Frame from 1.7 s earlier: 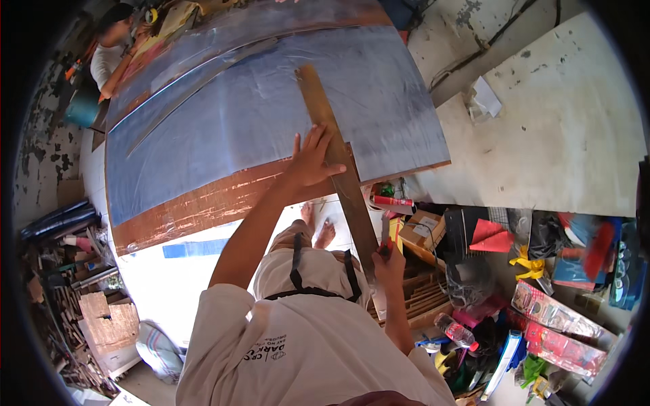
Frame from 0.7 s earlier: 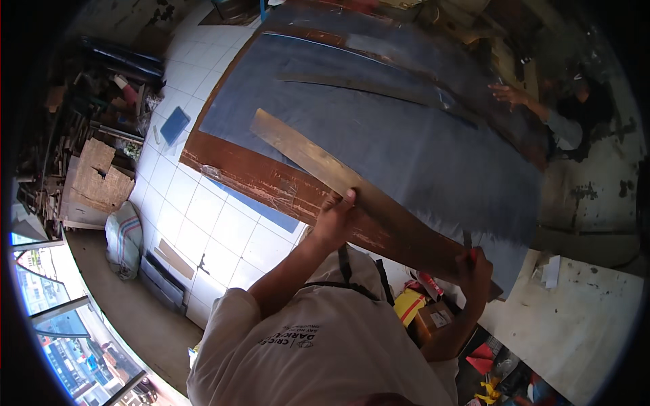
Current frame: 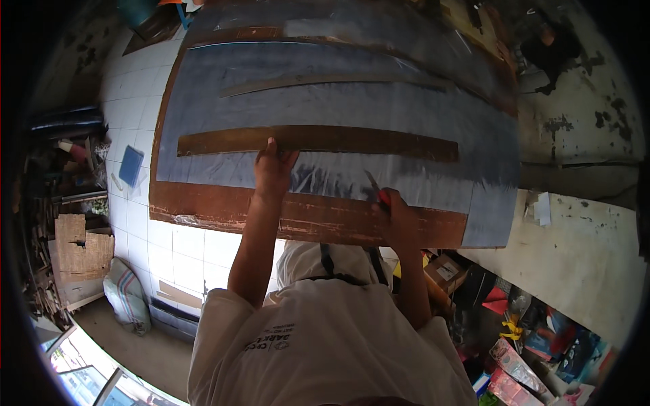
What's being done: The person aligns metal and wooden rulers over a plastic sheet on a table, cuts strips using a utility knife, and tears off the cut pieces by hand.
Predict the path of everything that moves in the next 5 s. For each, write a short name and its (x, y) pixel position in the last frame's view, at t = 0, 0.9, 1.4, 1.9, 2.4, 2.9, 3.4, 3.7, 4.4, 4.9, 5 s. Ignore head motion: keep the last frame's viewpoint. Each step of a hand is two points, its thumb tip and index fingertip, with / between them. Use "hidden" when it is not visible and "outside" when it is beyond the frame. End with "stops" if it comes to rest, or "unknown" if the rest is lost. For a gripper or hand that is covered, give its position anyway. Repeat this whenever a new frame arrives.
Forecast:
wide brown wooden ruler: (317, 138) (348, 134) stops
red utility knife: (382, 195) (350, 168) stops
large blue plastic sheet: (340, 117) (340, 117) (340, 117) (340, 117) (340, 117) (340, 117) (440, 140) (439, 140) (437, 140) (432, 137) (439, 138)
left hand: (268, 138)/(274, 130) (292, 181)/(295, 182) (445, 212)/(450, 196) (442, 213)/(448, 191) (443, 213)/(450, 191) (440, 210)/(447, 196) (442, 207)/(452, 197) (441, 207)/(452, 195) (441, 205)/(455, 189) stops
right hand: (376, 206)/(384, 195) (406, 209)/(408, 203) (463, 223)/(474, 217) (463, 216)/(469, 211) (465, 209)/(469, 214) (474, 207)/(475, 212) (466, 214)/(473, 208) (462, 208)/(472, 191) (468, 200)/(474, 193) (455, 234)/(456, 226) (466, 220)/(468, 215)

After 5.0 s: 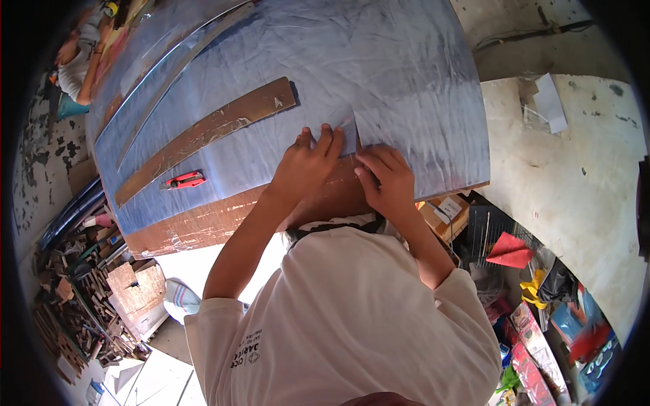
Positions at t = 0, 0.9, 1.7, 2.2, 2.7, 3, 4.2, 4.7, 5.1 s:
right hand: (357, 171)/(358, 162) (379, 155)/(377, 167) (353, 160)/(355, 161) (356, 159)/(356, 165) (363, 158)/(368, 165) (449, 135)/(441, 146) (361, 157)/(365, 163) (430, 136)/(429, 148) (362, 161)/(371, 150)

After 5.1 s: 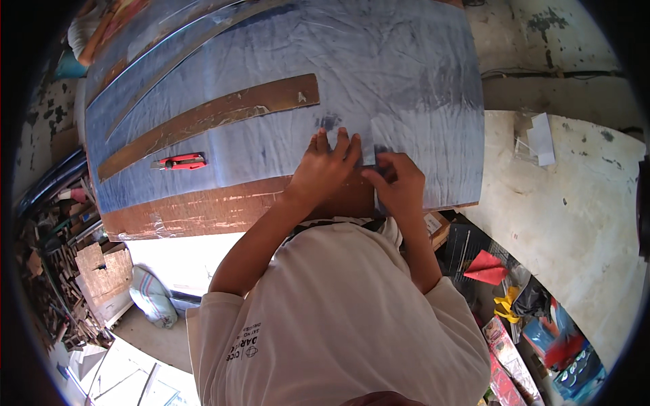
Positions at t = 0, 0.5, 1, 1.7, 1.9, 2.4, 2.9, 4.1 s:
left hand: (342, 160)/(352, 135) (340, 158)/(351, 135) (342, 159)/(352, 136) (336, 161)/(351, 136) (342, 158)/(350, 135) (349, 169)/(355, 139) (347, 173)/(349, 155) (361, 176)/(366, 146)
right hand: (370, 169)/(380, 160) (379, 167)/(379, 163) (370, 164)/(363, 174) (394, 138)/(394, 139) (385, 140)/(385, 139) (384, 137)/(386, 134) (368, 159)/(384, 155) (372, 164)/(389, 158)

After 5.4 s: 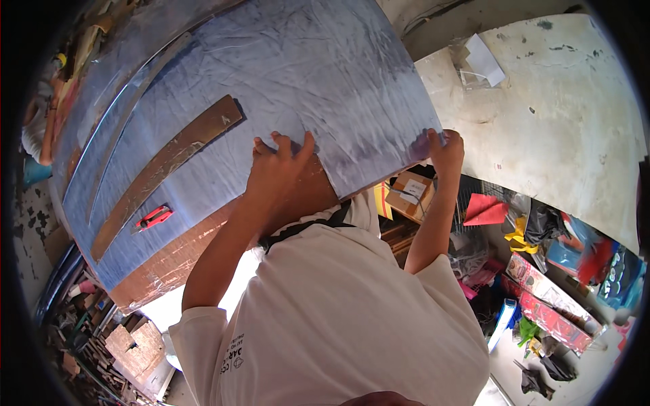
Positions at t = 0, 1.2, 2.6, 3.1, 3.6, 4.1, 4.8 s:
large blue plastic sheet: (249, 101) (248, 95) (242, 95) (244, 94) (243, 93) (244, 94) (231, 90)
left hand: (292, 164)/(304, 133) (287, 169)/(308, 147) (286, 165)/(313, 147) (285, 168)/(310, 148) (289, 169)/(306, 151) (287, 169)/(308, 151) (296, 166)/(303, 148)
right hand: (432, 130)/(445, 131) (382, 172)/(376, 157) (372, 177)/(363, 166) (370, 175)/(365, 161) (369, 175)/(365, 161) (362, 176)/(360, 162) (372, 184)/(376, 199)

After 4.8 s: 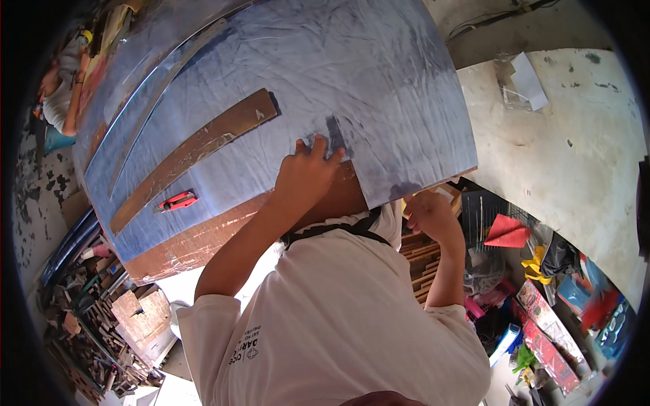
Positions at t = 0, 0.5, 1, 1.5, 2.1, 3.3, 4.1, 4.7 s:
left hand: (327, 167)/(337, 149) (329, 162)/(330, 141) (331, 161)/(331, 139) (328, 162)/(334, 143) (482, 347)/(488, 335) (246, 394)/(251, 393) (271, 292)/(274, 288) (223, 270)/(224, 267)
right hand: (402, 195)/(403, 210) (363, 178)/(375, 168) (361, 178)/(376, 166) (353, 153)/(372, 146) (358, 141)/(376, 137) (235, 200)/(248, 191) (221, 212)/(228, 205) (197, 182)/(178, 167)

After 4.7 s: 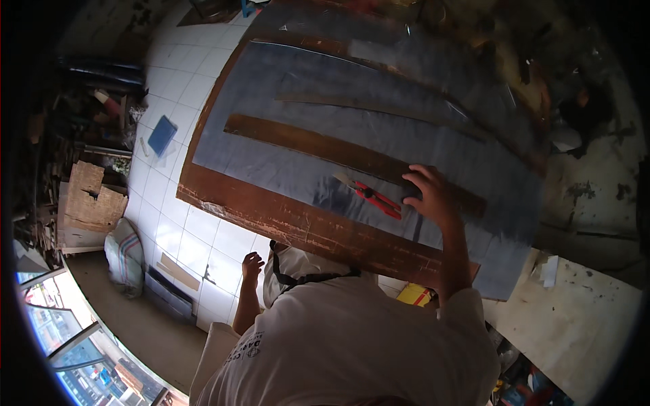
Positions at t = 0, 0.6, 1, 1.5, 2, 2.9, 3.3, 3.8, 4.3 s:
wide brown wooden ruler: (355, 157) (374, 160) (368, 155) stops
long thin metal ruler: (386, 109) (386, 109) (384, 107) (382, 110) (375, 114) (306, 148) (315, 123) (232, 159) (228, 210)
left hand: (257, 255)/(257, 252) (261, 244)/(262, 242) (263, 263)/(262, 261) (265, 270)/(265, 269) (233, 237)/(236, 236) (213, 237)/(215, 233) (212, 232)/(219, 230) (182, 207)/(199, 200) (185, 247)/(189, 254)
right hand: (406, 202)/(405, 178) (435, 195)/(438, 177) (406, 124)/(403, 108) (386, 113)/(384, 105) (378, 119)/(378, 114) (277, 126)/(274, 128) (287, 88)/(281, 91) (229, 129)/(227, 131) (240, 158)/(245, 158)

